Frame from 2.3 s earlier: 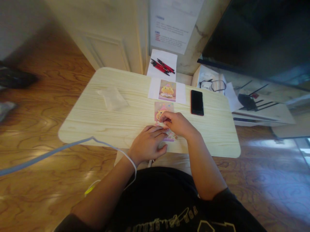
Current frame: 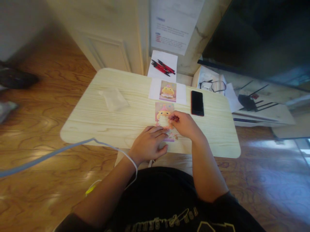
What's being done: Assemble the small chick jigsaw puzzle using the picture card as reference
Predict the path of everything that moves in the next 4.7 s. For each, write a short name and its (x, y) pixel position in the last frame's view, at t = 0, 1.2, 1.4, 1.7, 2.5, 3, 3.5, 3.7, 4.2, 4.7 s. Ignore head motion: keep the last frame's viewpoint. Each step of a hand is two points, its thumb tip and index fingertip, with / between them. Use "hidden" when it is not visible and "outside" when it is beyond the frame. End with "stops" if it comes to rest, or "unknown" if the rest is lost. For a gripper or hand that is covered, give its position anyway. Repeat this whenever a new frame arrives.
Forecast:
left hand: (167, 146)/(169, 139) (155, 135)/(160, 127) (151, 136)/(157, 131) (161, 139)/(166, 128) (162, 132)/(161, 119) (161, 136)/(164, 129) stops
right hand: (173, 122)/(169, 120) (185, 140)/(177, 133) (178, 144)/(168, 137) (172, 138)/(165, 129) (175, 131)/(172, 122) (173, 136)/(170, 129) (186, 137)/(179, 131) (190, 138)/(183, 133) (181, 140)/(180, 136) (182, 137)/(179, 135)

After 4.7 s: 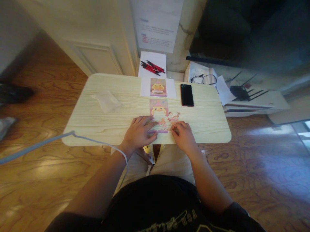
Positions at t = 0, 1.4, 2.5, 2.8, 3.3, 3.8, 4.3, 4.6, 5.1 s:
small peach jigsaw piece: hidden hidden (180, 123) (181, 123) (176, 124) (170, 119) (158, 119) (157, 119) (156, 120)
right hand: (174, 131)/(171, 129) (180, 127)/(175, 122) (185, 125)/(178, 121) (186, 126)/(179, 124) (179, 126)/(176, 125) (173, 122)/(168, 121) (162, 119)/(159, 120) (161, 118)/(158, 118) (161, 118)/(156, 120)

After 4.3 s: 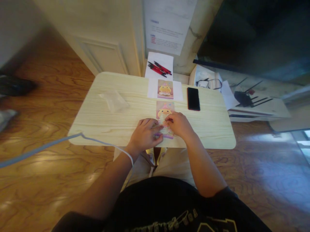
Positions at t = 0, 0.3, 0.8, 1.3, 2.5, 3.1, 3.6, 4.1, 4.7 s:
assembled chick-head puzzle section: (165, 109) (165, 109) (165, 109) (165, 109) (165, 109) (165, 109) (165, 112) (164, 115) (164, 115)
left hand: (161, 135)/(164, 128) (161, 135)/(164, 128) (161, 136)/(164, 128) (160, 133)/(161, 125) (159, 131)/(159, 124) (160, 131)/(161, 119) (159, 130)/(161, 121) (158, 131)/(159, 126) (156, 129)/(158, 124)
right hand: (169, 121)/(165, 122) (167, 120)/(164, 121) (168, 121)/(163, 122) (177, 125)/(170, 123) (168, 126)/(170, 123) stops

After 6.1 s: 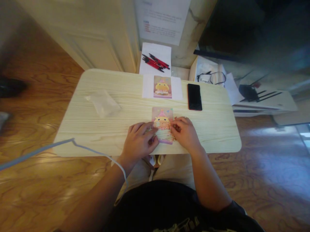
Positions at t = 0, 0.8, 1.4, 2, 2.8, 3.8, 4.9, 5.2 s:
left hand: (155, 137)/(158, 131) (160, 144)/(168, 130) (160, 145)/(168, 130) (160, 144)/(167, 129) (160, 143)/(165, 128) (160, 142)/(164, 127) (160, 142)/(166, 127) (154, 136)/(157, 126)
right hand: (172, 127)/(170, 125) (174, 126)/(168, 122) (172, 127)/(168, 124) (170, 127)/(166, 124) (168, 125)/(164, 124) (172, 130)/(162, 124) (173, 137)/(165, 127) (173, 135)/(166, 126)

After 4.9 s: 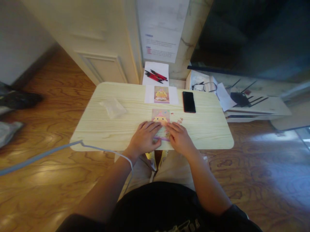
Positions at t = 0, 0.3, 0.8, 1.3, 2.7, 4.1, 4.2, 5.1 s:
small pink-yellow jigsaw piece: hidden hidden hidden hidden (178, 129) (173, 128) (171, 129) (157, 119)
left hand: (160, 140)/(164, 126) (155, 134)/(157, 126) (154, 133)/(156, 129) (153, 133)/(157, 126) (149, 133)/(150, 127) (153, 135)/(157, 125) (153, 136)/(157, 125) (156, 138)/(159, 126)
right hand: (171, 135)/(164, 127) (171, 133)/(164, 126) (173, 133)/(169, 129) (179, 133)/(174, 129) (181, 131)/(178, 128) (175, 130)/(172, 128) (172, 132)/(170, 129) (160, 120)/(157, 120)

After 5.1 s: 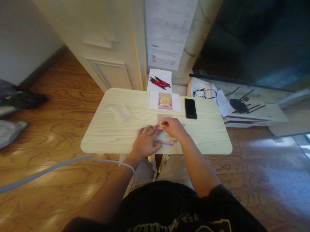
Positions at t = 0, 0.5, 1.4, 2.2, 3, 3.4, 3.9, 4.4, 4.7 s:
right hand: (164, 126)/(161, 125) (164, 125)/(161, 126) (164, 125)/(162, 125) (164, 125)/(164, 126) (171, 126)/(169, 125) (174, 127)/(171, 126) (172, 130)/(170, 127) stops

